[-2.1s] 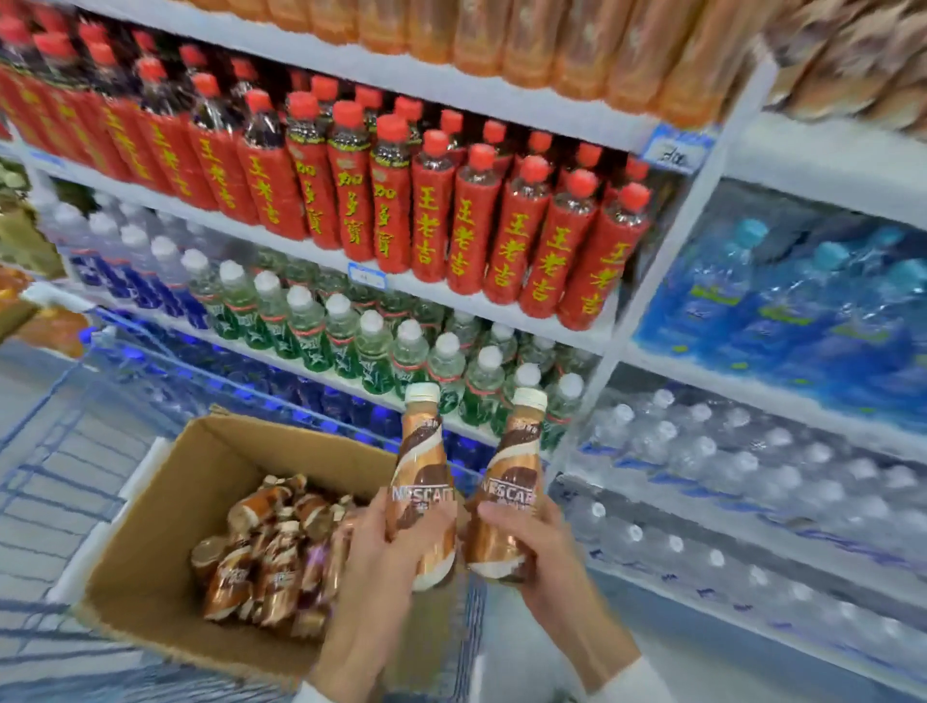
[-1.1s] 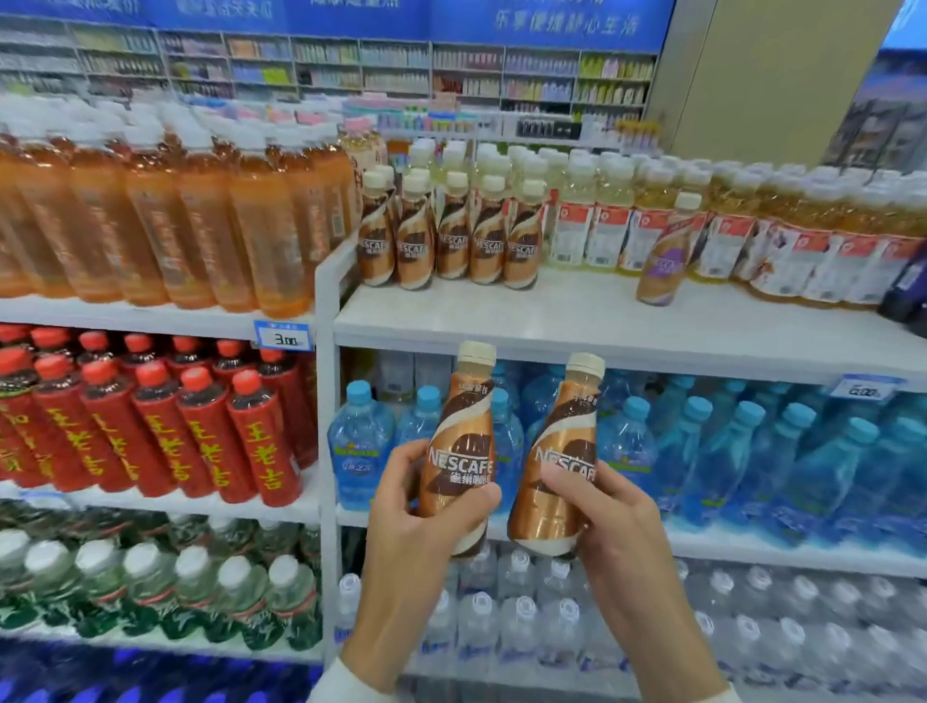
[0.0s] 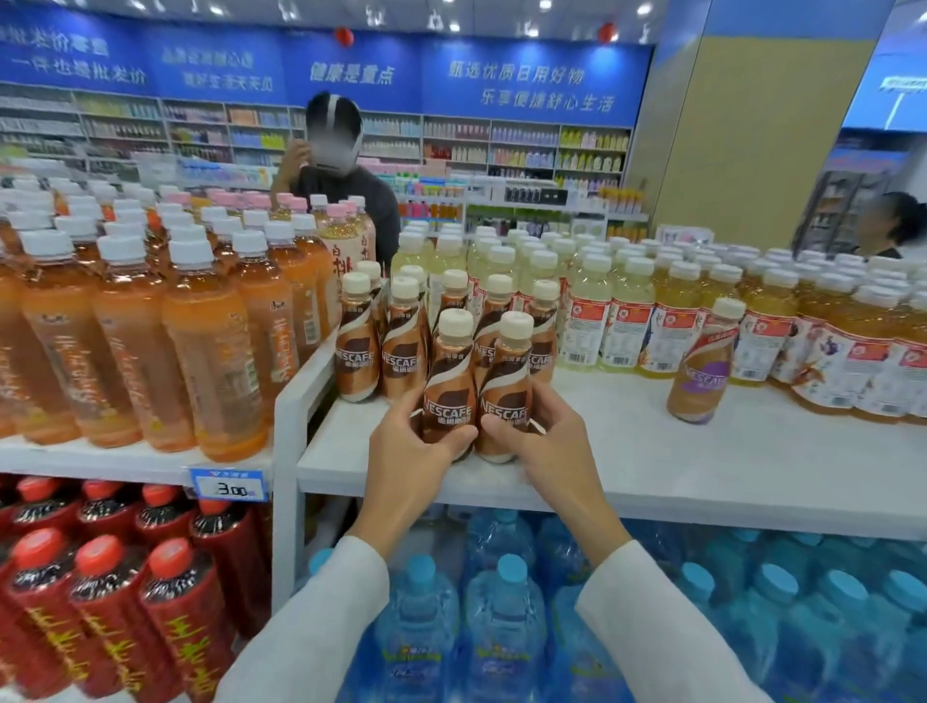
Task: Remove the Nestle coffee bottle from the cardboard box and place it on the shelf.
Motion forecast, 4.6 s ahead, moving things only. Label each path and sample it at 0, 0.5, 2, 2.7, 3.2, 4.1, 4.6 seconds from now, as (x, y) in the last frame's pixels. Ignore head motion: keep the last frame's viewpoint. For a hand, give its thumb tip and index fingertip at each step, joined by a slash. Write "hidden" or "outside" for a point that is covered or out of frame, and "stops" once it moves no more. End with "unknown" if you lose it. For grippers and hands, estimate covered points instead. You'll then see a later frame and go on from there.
brown Nescafe coffee bottle: (450, 384) (451, 372) (450, 346) stops
brown Nescafe coffee bottle: (505, 388) (504, 377) (497, 350) stops
left hand: (474, 428)/(445, 381) (473, 421)/(431, 395) (466, 385)/(431, 384) (469, 388)/(430, 383) (451, 424)/(432, 409) outside unknown
right hand: (486, 421)/(502, 379) (482, 422)/(516, 385) (477, 387)/(510, 363) (475, 389)/(508, 364) (505, 468)/(525, 432) outside outside

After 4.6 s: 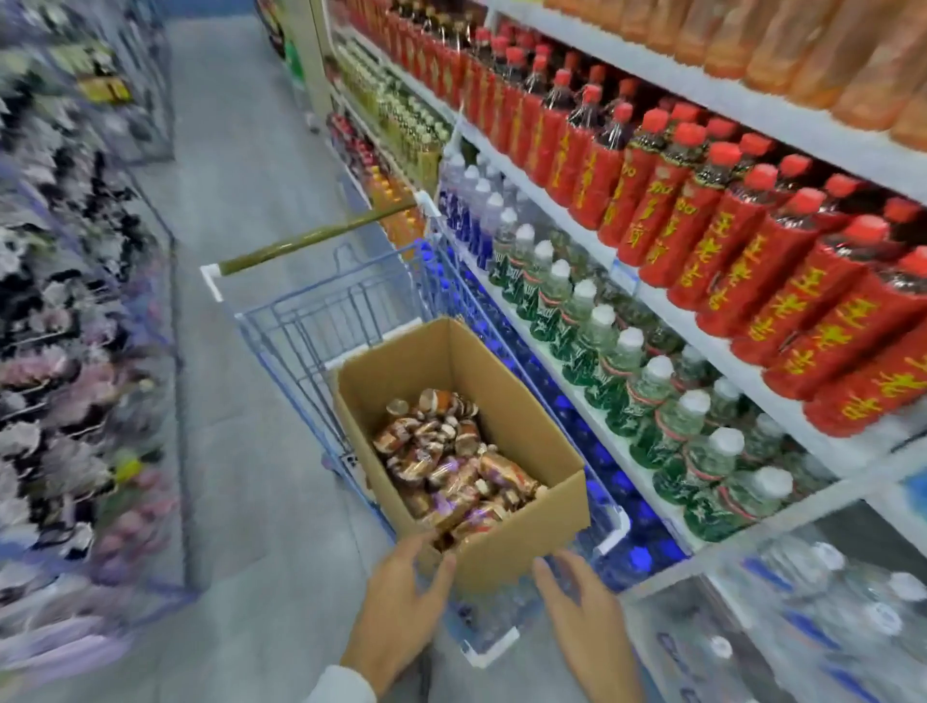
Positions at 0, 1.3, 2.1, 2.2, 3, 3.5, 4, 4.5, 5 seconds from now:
brown Nescafe coffee bottle: hidden (418, 432) (375, 389) (406, 380) outside outside outside outside outside
brown Nescafe coffee bottle: hidden (473, 408) (453, 381) (480, 389) outside hidden hidden outside outside
left hand: (453, 543)/(442, 523) (434, 433)/(417, 450) (399, 394)/(387, 399) (426, 384)/(407, 387) outside unknown
right hand: (528, 568)/(539, 560) (456, 403)/(456, 411) (435, 385)/(440, 394) (446, 395)/(460, 398) outside unknown

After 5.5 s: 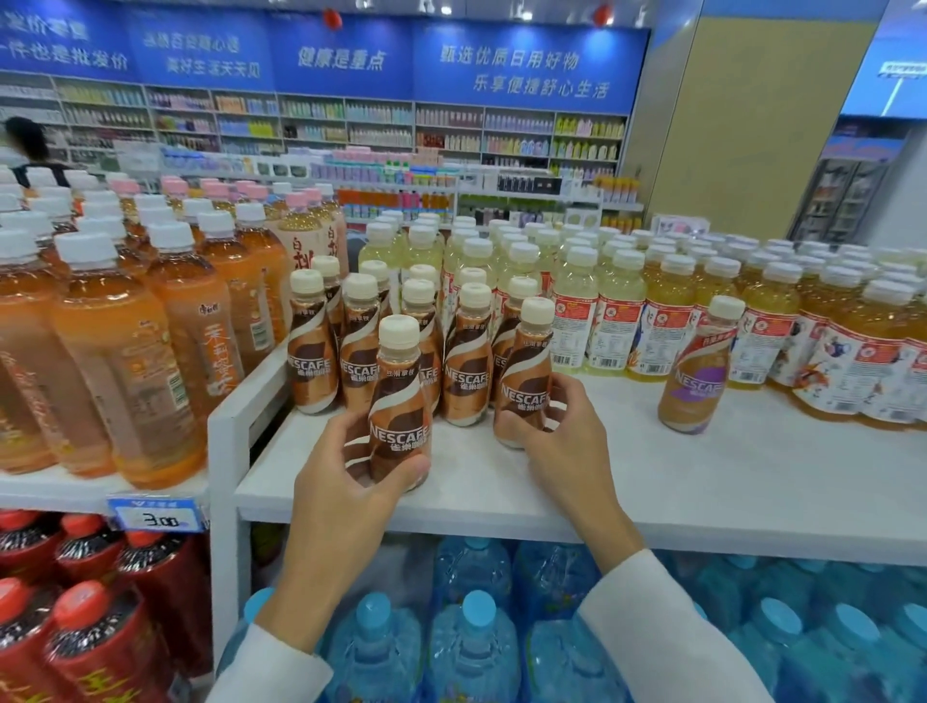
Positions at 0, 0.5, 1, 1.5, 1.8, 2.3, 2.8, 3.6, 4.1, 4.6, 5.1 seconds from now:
brown Nescafe coffee bottle: (400, 403) (400, 405) (400, 405) (307, 372) (298, 369) (297, 365) (296, 364) (294, 363) (285, 368) stops
left hand: (428, 459)/(379, 408) (427, 457)/(377, 408) (423, 455)/(375, 409) (335, 412)/(286, 382) (327, 409)/(269, 385) (321, 413)/(269, 388) (325, 415)/(276, 394) (325, 423)/(272, 400) (314, 514)/(274, 482) outside unknown
right hand: (503, 413)/(536, 374) (500, 400)/(533, 364) (499, 395)/(537, 357) (500, 393)/(538, 355) (501, 393)/(539, 354) (502, 393)/(538, 354) (502, 395)/(535, 359) (499, 400)/(532, 369) (533, 535)/(556, 489) outside outside

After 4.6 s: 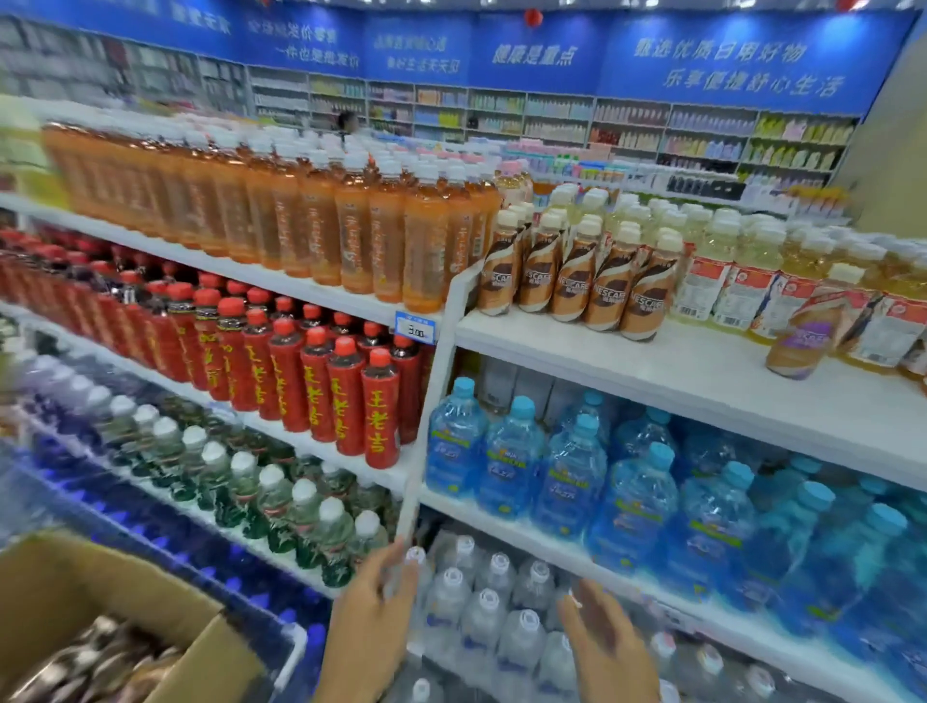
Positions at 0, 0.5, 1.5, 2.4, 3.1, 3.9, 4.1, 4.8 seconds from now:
brown Nescafe coffee bottle: hidden hidden outside outside outside (202, 556) (341, 570) (552, 465)
brown Nescafe coffee bottle: hidden hidden hidden (67, 620) (18, 600) (261, 574) (403, 601) (642, 504)
left hand: (407, 564)/(405, 549) outside outside outside outside (239, 607)/(273, 558) (376, 621)/(393, 567) (566, 509)/(543, 472)
right hand: (533, 596)/(548, 587) outside (10, 690)/(32, 694) (79, 626)/(122, 616) outside/(65, 626) (256, 623)/(315, 569) (396, 639)/(428, 581) (608, 529)/(612, 497)

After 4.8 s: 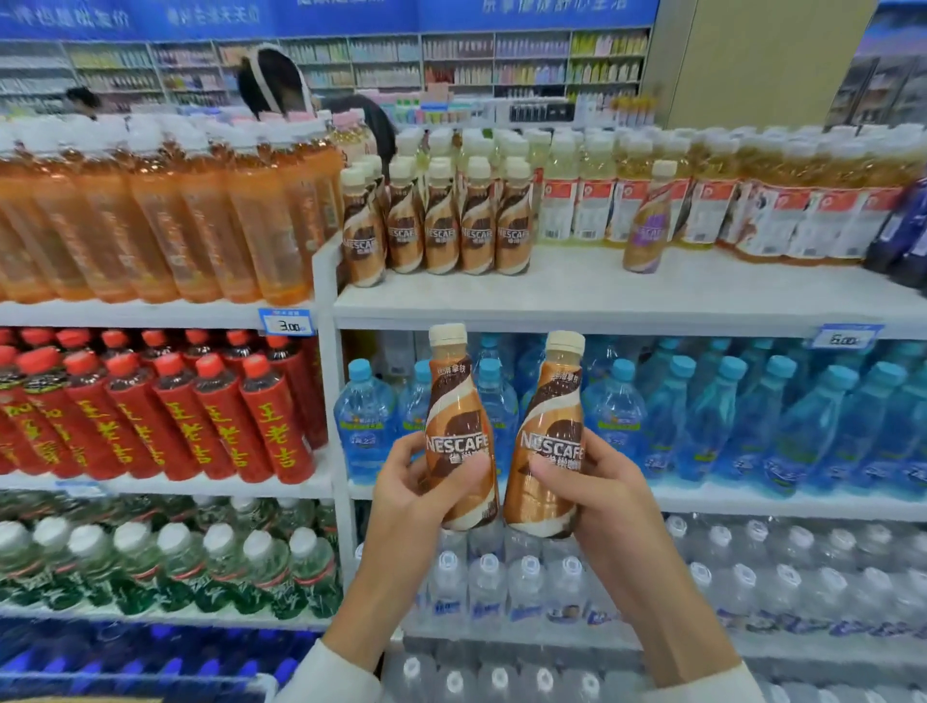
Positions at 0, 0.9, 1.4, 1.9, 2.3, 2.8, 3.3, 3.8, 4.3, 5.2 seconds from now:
brown Nescafe coffee bottle: (459, 429) (402, 249) (399, 249) (402, 238) stops
brown Nescafe coffee bottle: (549, 436) (443, 245) (440, 247) (440, 235) stops
left hand: (485, 465)/(457, 435) (415, 270)/(394, 242) (414, 278)/(381, 253) (415, 264)/(387, 253) (413, 262)/(386, 255) (412, 262)/(386, 259) (413, 268)/(386, 262) (405, 309)/(384, 296) (288, 646)/(282, 625) outside
right hand: (528, 468)/(524, 435) (423, 273)/(445, 237) (420, 287)/(453, 248) (425, 268)/(453, 243) (425, 264)/(452, 243) (427, 270)/(454, 247) (427, 271)/(453, 252) (457, 340)/(468, 319) (429, 604)/(429, 589) outside

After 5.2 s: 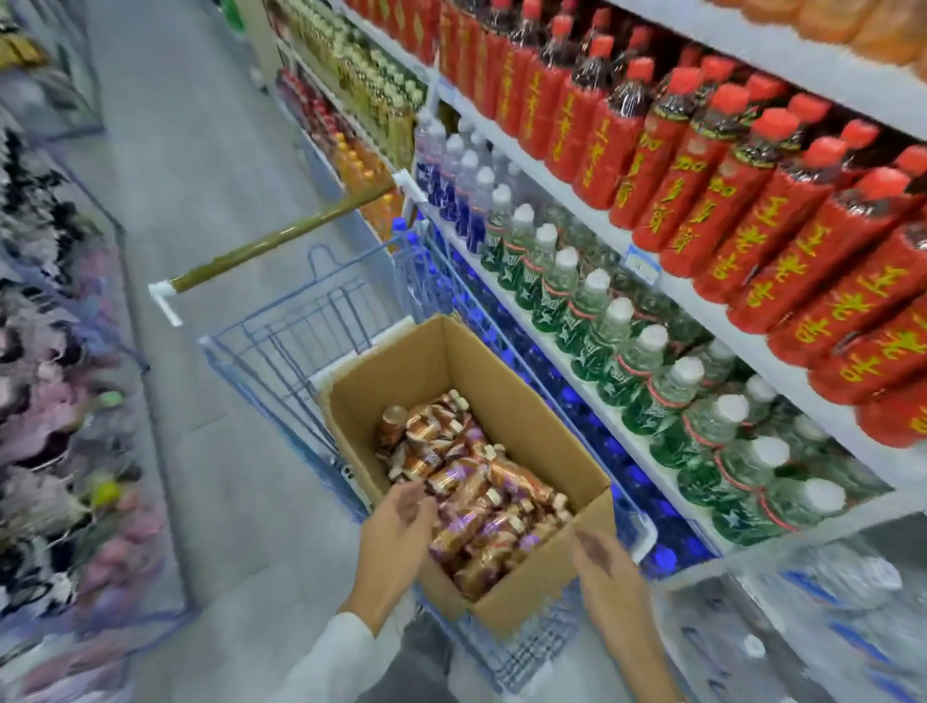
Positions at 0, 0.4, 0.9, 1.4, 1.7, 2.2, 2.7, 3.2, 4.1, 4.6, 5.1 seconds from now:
brown Nescafe coffee bottle: hidden hidden (406, 455) (401, 419) (369, 408) (371, 409) (592, 467) outside outside hidden outside
brown Nescafe coffee bottle: hidden (433, 416) (433, 416) (433, 416) (436, 418) (436, 425) (665, 477) outside outside hidden outside
left hand: (432, 494)/(428, 482) (430, 442)/(423, 442) (436, 463)/(410, 449) (410, 424)/(398, 439) (377, 414)/(374, 426) (387, 421)/(377, 427) (608, 512)/(591, 485) outside outside unknown
right hand: (561, 532)/(561, 527) (498, 488)/(499, 488) (486, 496)/(490, 492) (449, 418)/(454, 424) (411, 410)/(426, 434) (422, 417)/(431, 433) (630, 483)/(639, 480) outside unknown

